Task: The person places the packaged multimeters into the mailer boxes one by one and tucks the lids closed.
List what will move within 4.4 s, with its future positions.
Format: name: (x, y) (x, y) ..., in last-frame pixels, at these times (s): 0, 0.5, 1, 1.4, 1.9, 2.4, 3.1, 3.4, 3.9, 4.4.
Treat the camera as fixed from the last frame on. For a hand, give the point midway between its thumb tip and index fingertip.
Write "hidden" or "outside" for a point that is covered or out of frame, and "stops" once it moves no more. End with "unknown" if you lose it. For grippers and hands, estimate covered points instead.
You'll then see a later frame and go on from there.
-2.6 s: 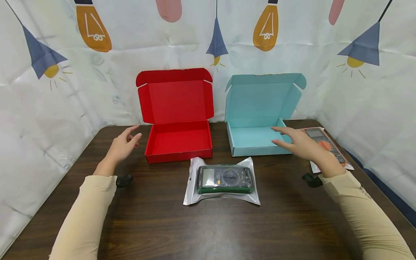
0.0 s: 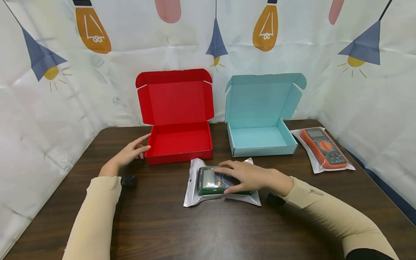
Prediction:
green multimeter in plastic bag: (223, 181) (224, 180) (223, 181) (223, 182) (223, 181) (220, 179) (212, 168) (207, 163) (198, 155) (189, 147)
right hand: (212, 182) (214, 186) (213, 188) (213, 189) (214, 188) (211, 185) (204, 174) (200, 168) (191, 160) (182, 152)

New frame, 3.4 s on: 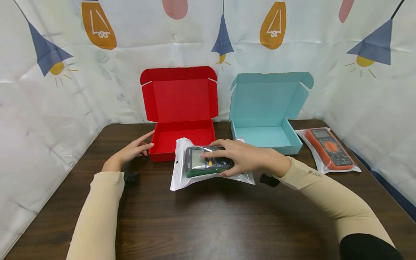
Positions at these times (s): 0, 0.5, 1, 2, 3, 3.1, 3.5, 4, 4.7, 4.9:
green multimeter in plastic bag: (212, 162) (202, 154) (194, 145) (189, 136) (184, 132) (184, 132) (185, 132) (185, 134) (183, 139) (182, 139)
right hand: (204, 167) (195, 158) (186, 150) (182, 140) (176, 135) (176, 135) (175, 135) (176, 138) (173, 142) (174, 143)

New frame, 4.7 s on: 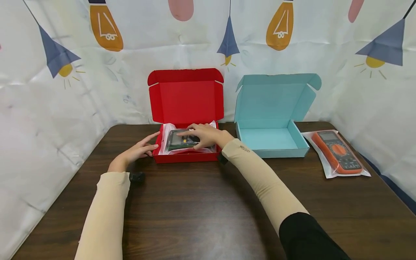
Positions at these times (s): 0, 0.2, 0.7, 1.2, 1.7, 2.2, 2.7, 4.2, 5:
left hand: (150, 140) (149, 140) (149, 140) (149, 141) (149, 140) (150, 141) (141, 131) (145, 112) (146, 116)
right hand: (178, 143) (179, 144) (180, 147) (180, 147) (181, 147) (188, 148) (195, 140) (212, 111) (210, 114)

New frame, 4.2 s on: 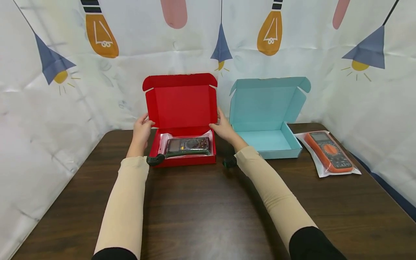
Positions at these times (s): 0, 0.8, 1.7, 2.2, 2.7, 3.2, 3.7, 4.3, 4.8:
left hand: (141, 116) (142, 120) (140, 124) (141, 126) (140, 128) (140, 129) (142, 131) (136, 127) (124, 116)
right hand: (207, 114) (205, 117) (204, 123) (204, 125) (205, 126) (205, 127) (205, 127) (208, 123) (214, 111)

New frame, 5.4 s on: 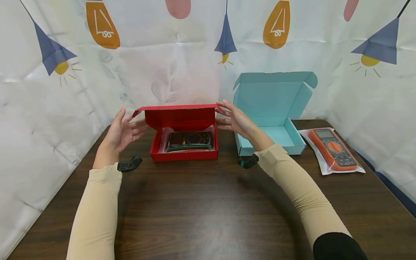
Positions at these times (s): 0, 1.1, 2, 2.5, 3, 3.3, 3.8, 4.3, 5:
red cardboard mailer box: (183, 130) (184, 132) (184, 134) (183, 136) (184, 138) stops
left hand: (126, 108) (138, 113) (141, 122) (141, 127) (142, 130) (143, 133) (145, 134) (148, 137) (158, 142)
right hand: (213, 102) (207, 114) (207, 122) (207, 126) (206, 130) (206, 133) (205, 137) (205, 142) (205, 148)

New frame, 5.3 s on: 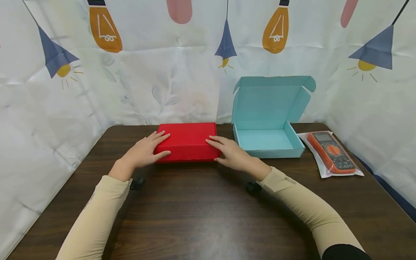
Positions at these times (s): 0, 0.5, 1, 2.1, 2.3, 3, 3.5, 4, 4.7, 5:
left hand: (161, 145) (169, 147) (173, 148) (173, 149) unknown
right hand: (205, 152) (201, 156) (197, 160) (200, 161) (204, 161) (214, 162) stops

